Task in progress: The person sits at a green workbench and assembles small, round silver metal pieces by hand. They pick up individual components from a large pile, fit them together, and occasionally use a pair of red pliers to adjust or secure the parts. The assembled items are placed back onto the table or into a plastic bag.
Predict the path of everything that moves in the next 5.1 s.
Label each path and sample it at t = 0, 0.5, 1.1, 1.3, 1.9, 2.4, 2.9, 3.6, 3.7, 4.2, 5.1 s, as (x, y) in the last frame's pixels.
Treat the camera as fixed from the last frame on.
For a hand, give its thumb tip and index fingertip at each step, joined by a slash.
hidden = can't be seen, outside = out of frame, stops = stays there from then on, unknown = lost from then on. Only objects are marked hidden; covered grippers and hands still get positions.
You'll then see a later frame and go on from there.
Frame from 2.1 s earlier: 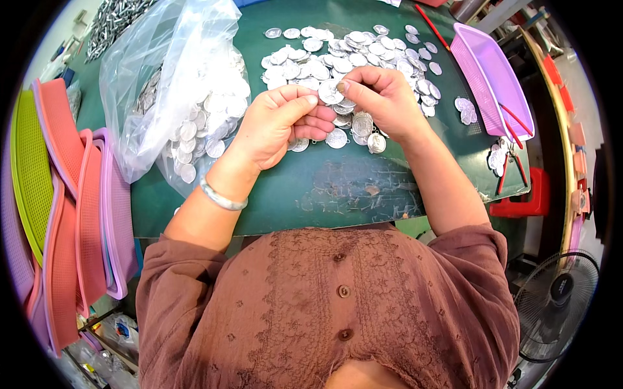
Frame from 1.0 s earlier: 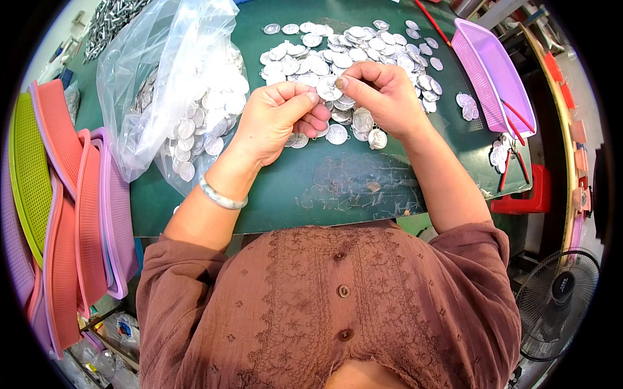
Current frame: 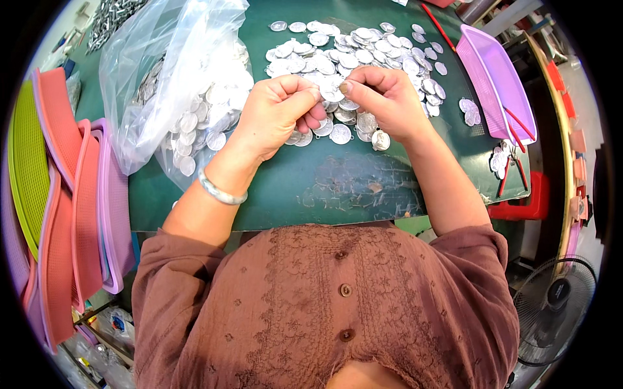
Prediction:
round silver coin pendant: (332, 89) (332, 91) (332, 91) (332, 90) (332, 90) (331, 92) (334, 89) (320, 94) (314, 93) (334, 89) (324, 93)
left hand: (317, 91)/(323, 102) (318, 92)/(320, 102) (317, 94)/(321, 102) (315, 89)/(323, 93) (312, 88)/(322, 90) (311, 87)/(321, 93) (319, 97)/(326, 93) (311, 89)/(315, 91) (307, 87)/(310, 88) (323, 97)/(323, 93) (313, 90)/(319, 84)
right hand: (345, 88)/(343, 93) (347, 92)/(343, 96) (346, 93)/(343, 97) (345, 91)/(342, 95) (345, 92)/(341, 95) (345, 91)/(341, 96) (348, 88)/(342, 90) (346, 96)/(337, 95) (347, 95)/(337, 92) (347, 87)/(335, 76) (342, 91)/(335, 81)

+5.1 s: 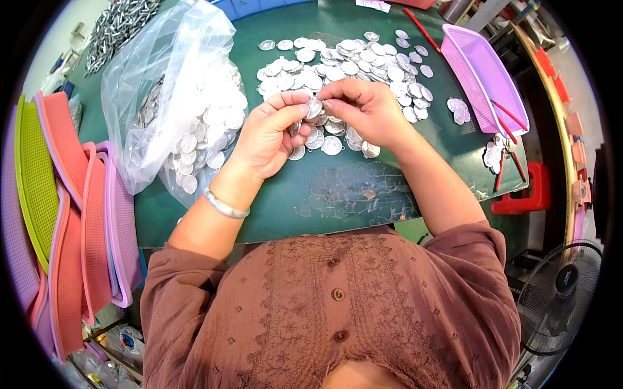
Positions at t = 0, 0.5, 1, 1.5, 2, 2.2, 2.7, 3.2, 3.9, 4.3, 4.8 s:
round silver coin pendant: (312, 108) (311, 105) (312, 106) (312, 107) (315, 108) (316, 110) (317, 115) (317, 116) (318, 117) (315, 122) (314, 125)
left hand: (302, 106)/(307, 100) (308, 107)/(306, 96) (308, 109)/(308, 98) (308, 110)/(313, 97) (311, 112)/(310, 112) (312, 113)/(309, 114) (309, 109)/(313, 111) (309, 113)/(313, 108) (305, 116)/(310, 112) (303, 117)/(309, 119) (301, 115)/(310, 120)
right hand: (330, 105)/(322, 96) (329, 110)/(322, 104) (328, 113)/(322, 107) (325, 117)/(321, 110) (329, 104)/(324, 104) (330, 105)/(325, 107) (329, 109)/(325, 111) (326, 114)/(325, 112) (329, 116)/(329, 112) (327, 120)/(327, 114) (324, 116)/(323, 118)

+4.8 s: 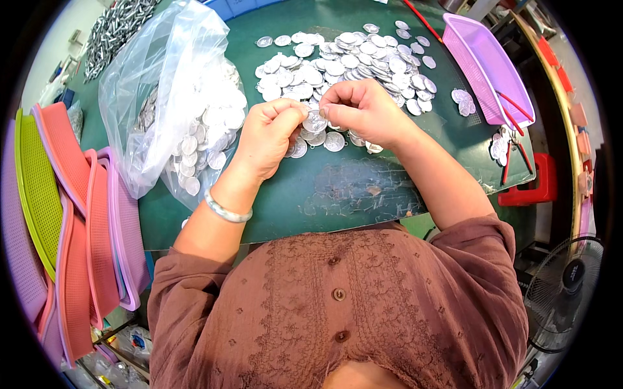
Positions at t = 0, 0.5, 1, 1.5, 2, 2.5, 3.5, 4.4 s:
round silver coin pendant: (314, 122) (330, 82) (342, 64) (342, 59) (322, 87) hidden hidden hidden
round silver coin pendant: hidden hidden hidden hidden (297, 117) (295, 104) (294, 122) (296, 131)
left hand: (301, 112)/(310, 116) (301, 101)/(310, 105) (303, 106)/(311, 108) (303, 108)/(311, 109) (292, 106)/(305, 92) (286, 111)/(292, 75) (292, 102)/(302, 90) (299, 100)/(308, 104)
right hand: (325, 112)/(323, 114) (344, 75)/(340, 78) (359, 61)/(353, 62) (359, 62)/(354, 59) (327, 75)/(330, 82) outside (338, 93)/(338, 86) (335, 91)/(325, 93)

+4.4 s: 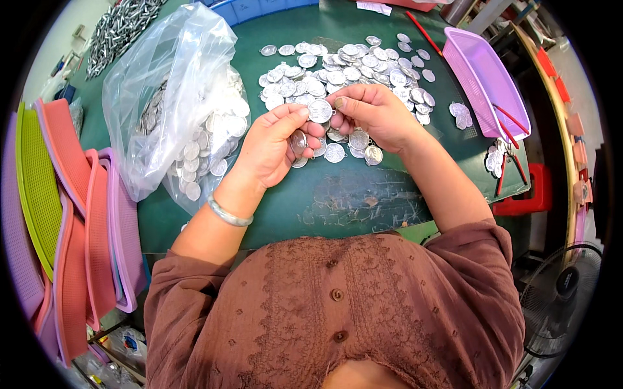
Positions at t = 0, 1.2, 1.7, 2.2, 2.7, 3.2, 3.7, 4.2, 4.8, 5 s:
round silver coin pendant: (319, 111) (323, 113) (326, 120) (319, 115) (319, 113) (318, 114) (320, 117) (323, 125) stops
left hand: (302, 111)/(310, 115) (313, 122)/(307, 111) (324, 132)/(327, 123) (310, 116)/(319, 111) (312, 117)/(319, 104) (315, 121)/(321, 104) (318, 123)/(323, 113) (313, 123)/(324, 127) (316, 126)/(323, 132) (312, 124)/(319, 130)
right hand: (337, 103)/(327, 105) (341, 118)/(328, 92) (341, 115)/(330, 94) (335, 124)/(331, 115) (339, 118)/(338, 114) (339, 120)/(337, 116) (339, 121)/(338, 116) (337, 126)/(335, 119) stops

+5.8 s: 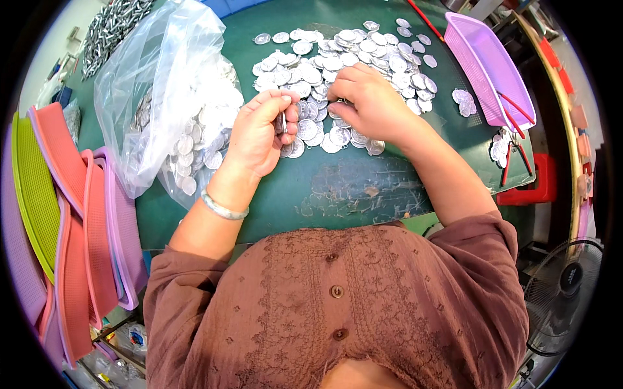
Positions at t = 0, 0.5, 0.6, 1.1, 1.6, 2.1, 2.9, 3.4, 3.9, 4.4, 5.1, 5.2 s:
round silver coin pendant: (280, 123) (281, 124) (281, 124) (283, 126) (285, 127) (300, 138) hidden hidden hidden hidden (289, 134) (289, 134)
round silver coin pendant: hidden hidden hidden hidden hidden hidden (324, 122) (316, 102) (315, 98) (315, 100) stops
left hand: (285, 99)/(295, 100) (289, 100)/(297, 100) (288, 100)/(296, 100) (293, 100)/(299, 103) (295, 101)/(301, 103) (312, 107)/(324, 114) (299, 103)/(306, 105) (306, 104)/(309, 103) (306, 105)/(308, 95) (306, 103)/(309, 90) (301, 100)/(307, 104) (299, 100)/(306, 105)
right hand: (334, 110)/(338, 102) (330, 105)/(328, 104) (333, 105)/(332, 103) (330, 107)/(335, 100) (339, 101)/(338, 96) (331, 111)/(334, 105) (336, 126)/(331, 115) (327, 102)/(327, 98) (329, 105)/(330, 98) (329, 106)/(333, 99) (326, 108)/(323, 99) (325, 107)/(321, 93)

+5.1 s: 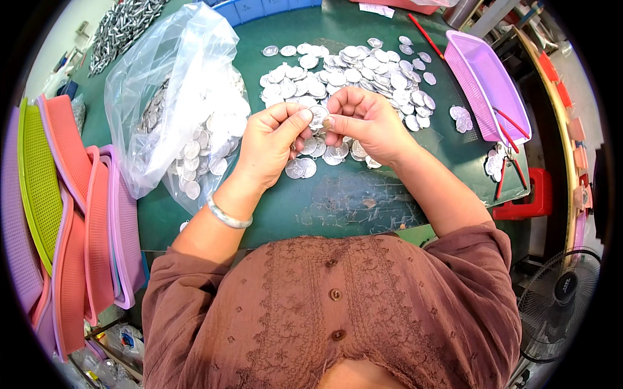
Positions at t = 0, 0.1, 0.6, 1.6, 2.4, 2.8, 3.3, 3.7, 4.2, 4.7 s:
round silver coin pendant: (318, 117) (317, 117) (315, 120) (319, 122) (322, 129) (322, 136) (318, 149) (320, 143) stops
left hand: (306, 113)/(312, 117) (304, 113)/(311, 118) (301, 114)/(308, 120) (304, 115)/(311, 120) (315, 125)/(317, 131) (316, 128)/(318, 142) (312, 134)/(319, 145) (308, 130)/(321, 138) (310, 124)/(318, 135) (309, 124)/(317, 134)
right hand: (329, 122)/(327, 113) (329, 121)/(326, 107) (328, 130)/(325, 111) (333, 122)/(331, 119) (331, 133)/(333, 132) (333, 137)/(333, 135) (330, 142)/(328, 143) (331, 136)/(330, 139) (334, 137)/(326, 129) (341, 136)/(329, 128)

